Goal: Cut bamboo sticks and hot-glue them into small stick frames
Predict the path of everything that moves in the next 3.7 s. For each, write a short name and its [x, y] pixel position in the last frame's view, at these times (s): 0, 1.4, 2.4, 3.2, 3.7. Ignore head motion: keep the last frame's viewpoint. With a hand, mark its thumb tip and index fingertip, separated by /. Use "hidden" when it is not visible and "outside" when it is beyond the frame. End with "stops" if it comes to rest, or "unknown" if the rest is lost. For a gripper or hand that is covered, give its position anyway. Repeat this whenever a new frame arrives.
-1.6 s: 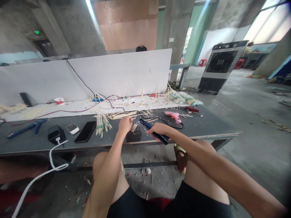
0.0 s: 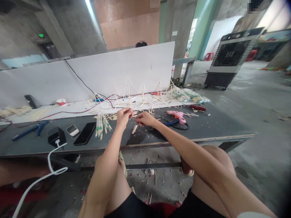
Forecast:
blue-handled cutters: [167, 125] [167, 125] [167, 125] [160, 136] [199, 113]
left hand: [133, 109]/[133, 111] [126, 116]/[128, 113] [140, 130]/[139, 127] [125, 128]/[123, 128] [133, 125]/[133, 126]

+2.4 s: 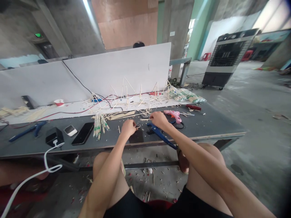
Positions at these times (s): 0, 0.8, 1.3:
blue-handled cutters: [159, 132] [155, 133] [193, 111]
left hand: [137, 129]/[136, 127] [123, 128]/[121, 128] [130, 124]/[131, 126]
right hand: [152, 119]/[150, 120] [160, 140]/[159, 131] [189, 114]/[196, 113]

